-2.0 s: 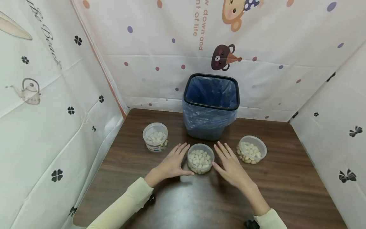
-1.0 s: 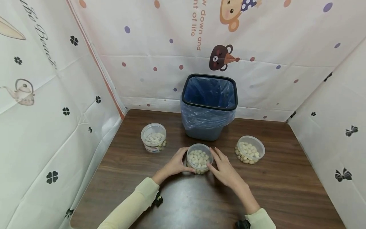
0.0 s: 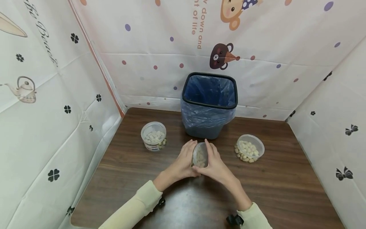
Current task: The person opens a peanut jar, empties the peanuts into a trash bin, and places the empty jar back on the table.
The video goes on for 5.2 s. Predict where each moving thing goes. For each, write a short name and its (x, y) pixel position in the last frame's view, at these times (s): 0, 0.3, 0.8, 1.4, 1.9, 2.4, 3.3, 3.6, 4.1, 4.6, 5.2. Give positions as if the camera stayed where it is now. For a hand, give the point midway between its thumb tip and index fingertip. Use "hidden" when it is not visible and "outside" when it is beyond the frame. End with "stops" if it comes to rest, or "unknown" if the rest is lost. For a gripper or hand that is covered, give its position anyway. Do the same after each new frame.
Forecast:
clear plastic peanut jar: (196, 158) (196, 159) (194, 156) (195, 153) (195, 155) (194, 154) (194, 158) (192, 155) (187, 152) stops
round translucent plastic lid: (201, 156) (201, 157) (200, 154) (201, 151) (201, 153) (200, 153) (200, 157) (207, 157) (211, 159) (212, 159) (216, 161)
left hand: (200, 160) (199, 160) (198, 157) (198, 152) (198, 155) (196, 155) (197, 158) (191, 157) (186, 153) stops
right hand: (200, 154) (200, 156) (199, 154) (197, 149) (198, 152) (197, 150) (198, 160) (204, 158) (210, 158) (214, 158) (221, 161)

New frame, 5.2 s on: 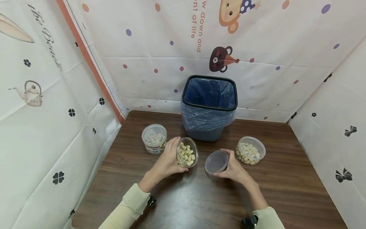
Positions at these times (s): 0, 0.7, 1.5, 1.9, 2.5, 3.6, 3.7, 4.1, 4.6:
clear plastic peanut jar: (186, 153) (184, 155) (184, 154) (185, 153) (186, 153) (175, 118) (174, 113) (178, 91) (188, 84)
left hand: (185, 155) (183, 156) (183, 155) (184, 155) (185, 155) (173, 120) (173, 114) (177, 91) (188, 84)
right hand: (221, 163) (220, 165) (218, 160) (230, 134) (238, 106) stops

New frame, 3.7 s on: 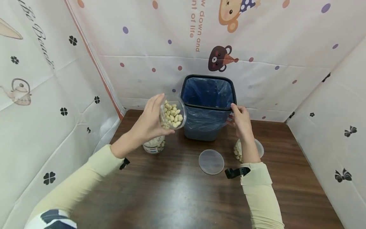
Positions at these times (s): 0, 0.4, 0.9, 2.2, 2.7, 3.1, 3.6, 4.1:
clear plastic peanut jar: (172, 113) (176, 91) (187, 84) (195, 85) (195, 85) (196, 82) (199, 84) (200, 86)
left hand: (170, 115) (175, 91) (186, 84) (196, 84) (196, 82) (197, 81) (200, 79) (200, 81)

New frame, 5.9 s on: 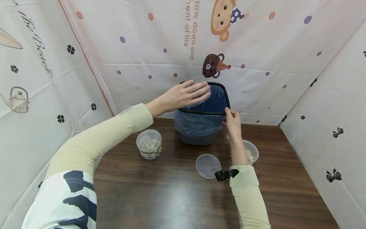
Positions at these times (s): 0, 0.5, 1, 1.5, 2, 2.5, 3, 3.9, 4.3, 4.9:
clear plastic peanut jar: (197, 93) (197, 86) (187, 84) (174, 95) (159, 118) (165, 143) (178, 158) (183, 160) (180, 163) (180, 163)
left hand: (203, 93) (200, 80) (185, 77) (173, 96) (164, 121) (171, 148) (180, 160) (184, 162) (177, 161) (144, 147)
right hand: (230, 109) (230, 109) (230, 109) (229, 109) (231, 110) (224, 129) (208, 143) (202, 149) (201, 149) (185, 149)

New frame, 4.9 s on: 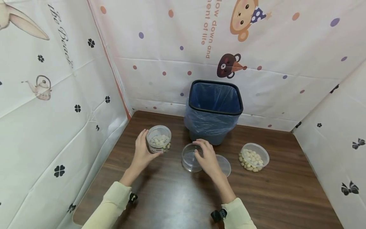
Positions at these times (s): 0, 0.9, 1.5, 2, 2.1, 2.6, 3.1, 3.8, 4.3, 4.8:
clear plastic peanut jar: (159, 142) (160, 142) (161, 143) (164, 144) (165, 144) (177, 142) (186, 149) (193, 149) (193, 149) (190, 156)
round translucent plastic lid: (158, 135) (158, 136) (160, 136) (164, 137) (165, 136) (179, 138) (191, 145) (195, 146) (195, 146) (190, 153)
left hand: (155, 143) (153, 141) (157, 141) (162, 141) (163, 141) (175, 143) (186, 148) (190, 150) (192, 147) (188, 153)
right hand: (195, 148) (183, 149) (184, 149) (184, 148) (185, 148) (189, 143) (192, 139) (192, 143) (191, 146) (186, 159)

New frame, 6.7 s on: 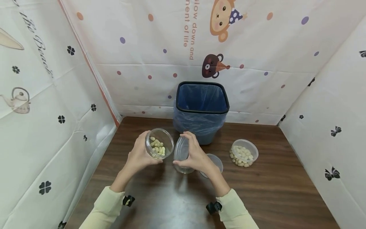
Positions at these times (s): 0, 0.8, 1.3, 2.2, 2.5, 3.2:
clear plastic peanut jar: (159, 144) (146, 140) (148, 140) (149, 140) stops
round translucent plastic lid: (181, 151) (166, 149) (164, 149) (163, 153) (163, 153) (166, 151)
left hand: (157, 147) (144, 142) (146, 143) (147, 143) stops
right hand: (178, 150) (164, 146) (164, 147) (167, 150) (167, 151) (172, 140)

